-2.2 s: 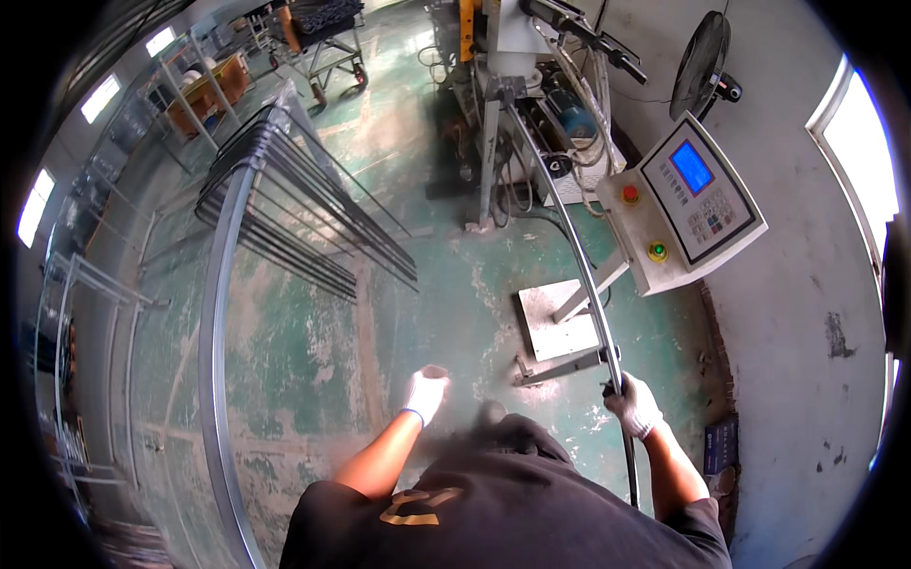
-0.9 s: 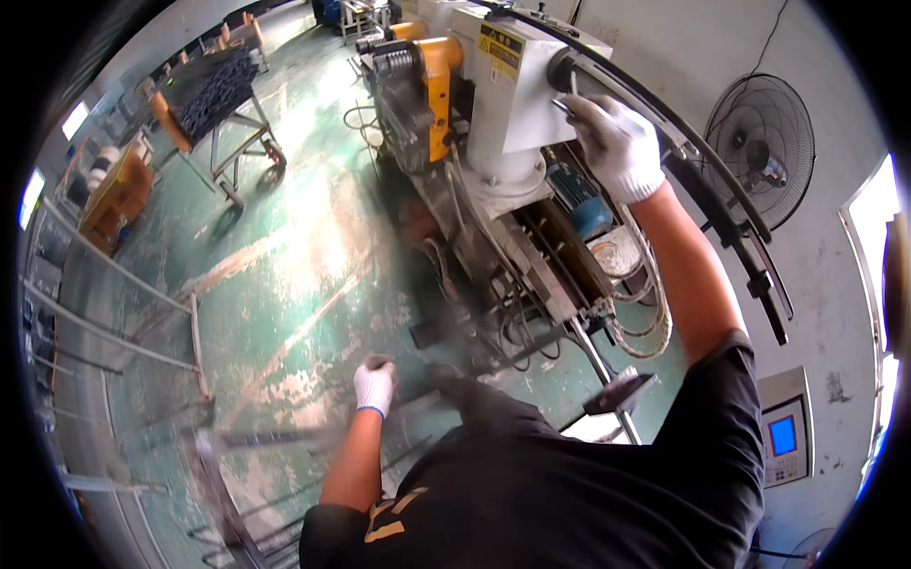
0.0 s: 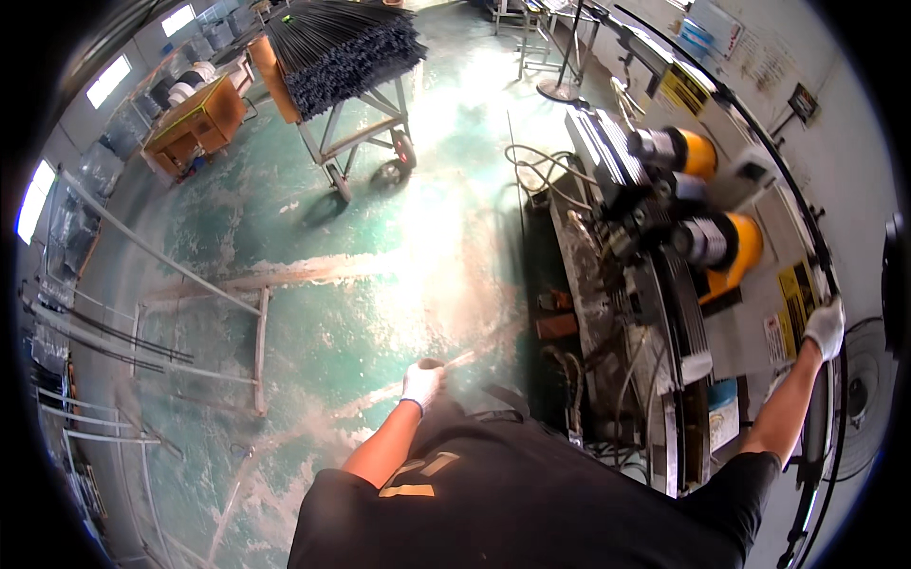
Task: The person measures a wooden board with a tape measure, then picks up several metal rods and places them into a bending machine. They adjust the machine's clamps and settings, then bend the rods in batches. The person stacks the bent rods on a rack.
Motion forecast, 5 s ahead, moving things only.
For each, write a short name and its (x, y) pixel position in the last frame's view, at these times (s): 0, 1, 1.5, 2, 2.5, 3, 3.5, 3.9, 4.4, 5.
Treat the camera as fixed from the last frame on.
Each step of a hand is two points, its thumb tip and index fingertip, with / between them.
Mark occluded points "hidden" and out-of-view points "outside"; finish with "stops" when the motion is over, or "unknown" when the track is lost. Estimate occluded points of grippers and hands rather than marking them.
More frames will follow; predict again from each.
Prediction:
bundle of black metal rods: hidden hidden hidden hidden hidden hidden hidden (340, 1) outside (374, 15)
left hand: (442, 370)/(442, 365) (370, 142)/(372, 142) (372, 116)/(376, 116) (369, 80)/(375, 80) (373, 79)/(379, 80) (376, 80)/(382, 82) (378, 77)/(384, 80) (374, 78)/(380, 80) (378, 59)/(386, 63) (390, 21)/(400, 23)
right hand: (833, 300)/(835, 301) (399, 22)/(422, 9) (398, 16)/(416, 13) (396, 9)/(398, 13) (397, 10)/(401, 15) (401, 16)/(412, 15) (400, 15)/(407, 15) (372, 19)/(375, 22) (378, 10)/(389, 17) (450, 125)/(476, 115)

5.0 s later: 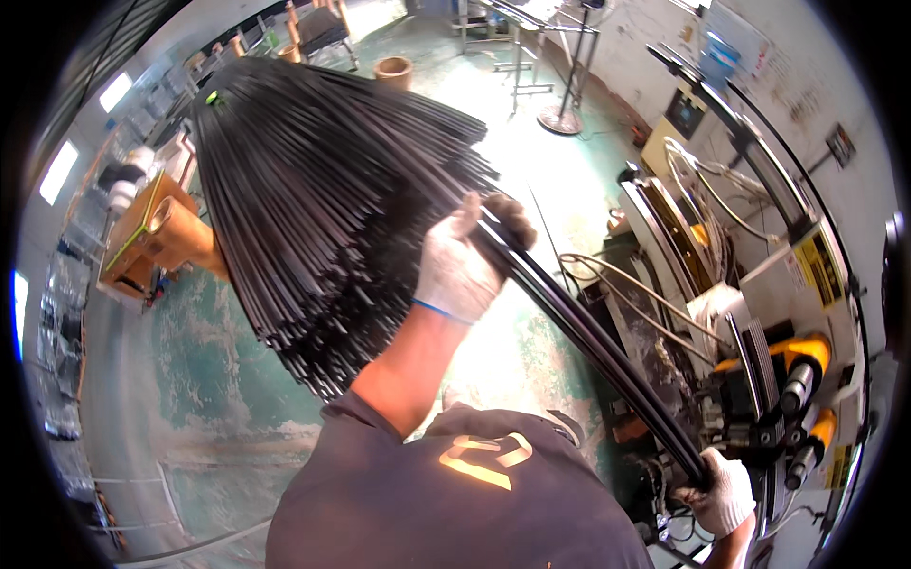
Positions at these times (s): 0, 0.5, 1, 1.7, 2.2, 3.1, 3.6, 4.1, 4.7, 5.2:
bundle of black metal rods: (420, 168) (683, 437) (748, 424) (751, 408) (753, 408) (755, 413) (761, 414) (757, 385) (739, 396) (741, 451)
left hand: (474, 194)/(505, 204) (636, 244)/(647, 245) (767, 326)/(767, 334) (691, 211)/(693, 222) (715, 233)/(712, 249) (711, 245)/(716, 256) (708, 243)/(711, 252) (663, 176)/(670, 188) (583, 98)/(588, 104) (590, 91)/(600, 104)
right hand: (670, 493)/(698, 472) outside/(743, 565) (739, 514)/(742, 504) (759, 463)/(761, 461) (763, 444)/(763, 436) (768, 447)/(761, 442) (768, 458)/(762, 452) (701, 486)/(698, 484) (633, 470)/(624, 468) (653, 444)/(641, 447)

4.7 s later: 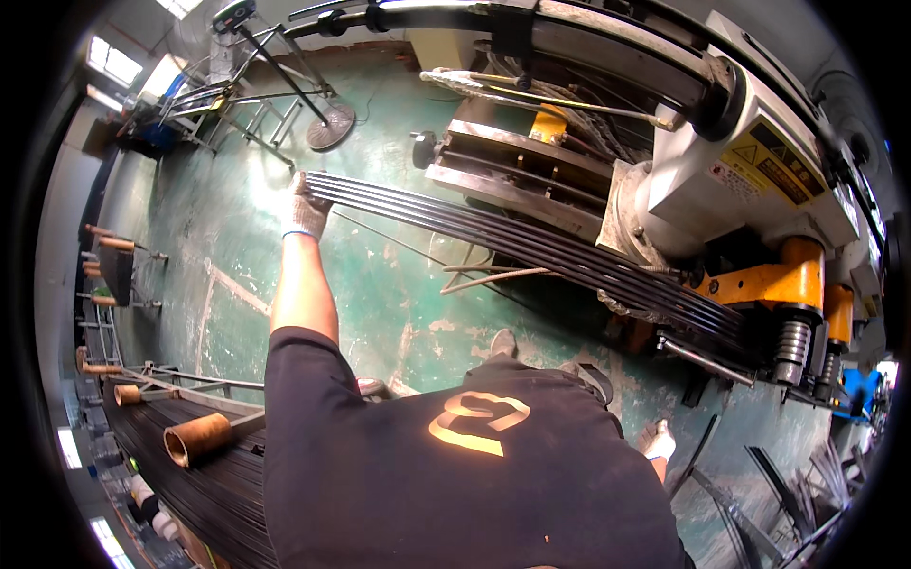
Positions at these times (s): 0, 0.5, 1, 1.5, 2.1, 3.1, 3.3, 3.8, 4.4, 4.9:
bundle of black metal rods: (726, 330) (759, 353) (798, 364) (798, 364) (798, 364) (800, 370) (813, 389) (789, 368) (792, 355) (790, 353)
left hand: (296, 175)/(308, 171) (289, 171)/(314, 164) (396, 253)/(410, 260) (538, 324)/(542, 315) (563, 325)/(566, 326) (651, 100)/(625, 83) (814, 115)/(780, 82) unknown
right hand: (665, 420)/(657, 418) (663, 413)/(656, 414) (657, 417)/(649, 424) (692, 411)/(685, 414) (666, 450)/(658, 456) (788, 380)/(781, 368) (786, 388)/(780, 384) (796, 336)/(790, 325) (800, 326)/(800, 322) (796, 323)/(796, 321)

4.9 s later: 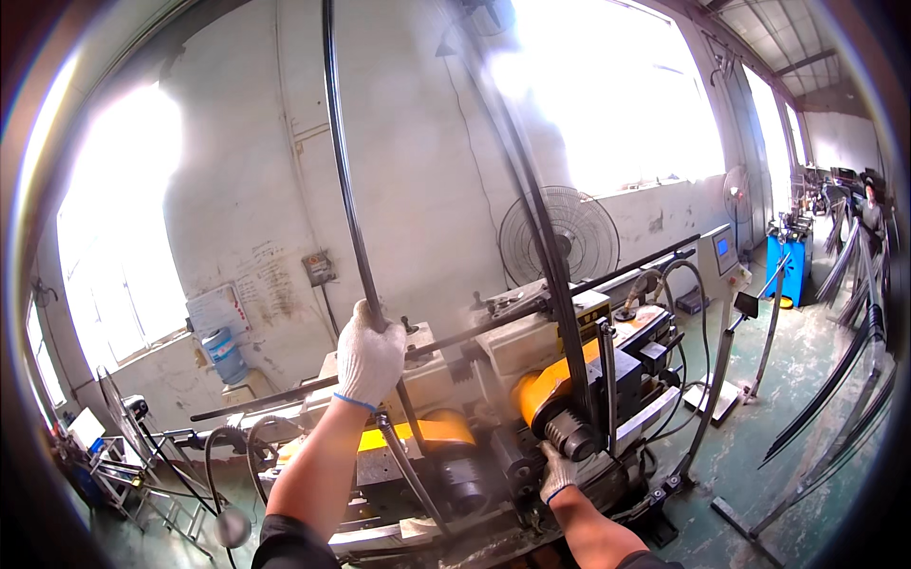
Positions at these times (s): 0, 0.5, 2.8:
bundle of black metal rods: (518, 474) (519, 474) (566, 538)
left hand: (391, 327)/(384, 320) (390, 317)/(380, 310) (347, 538)/(353, 510)
right hand: (545, 444)/(551, 440) (543, 445)/(548, 440) (578, 483)/(574, 485)

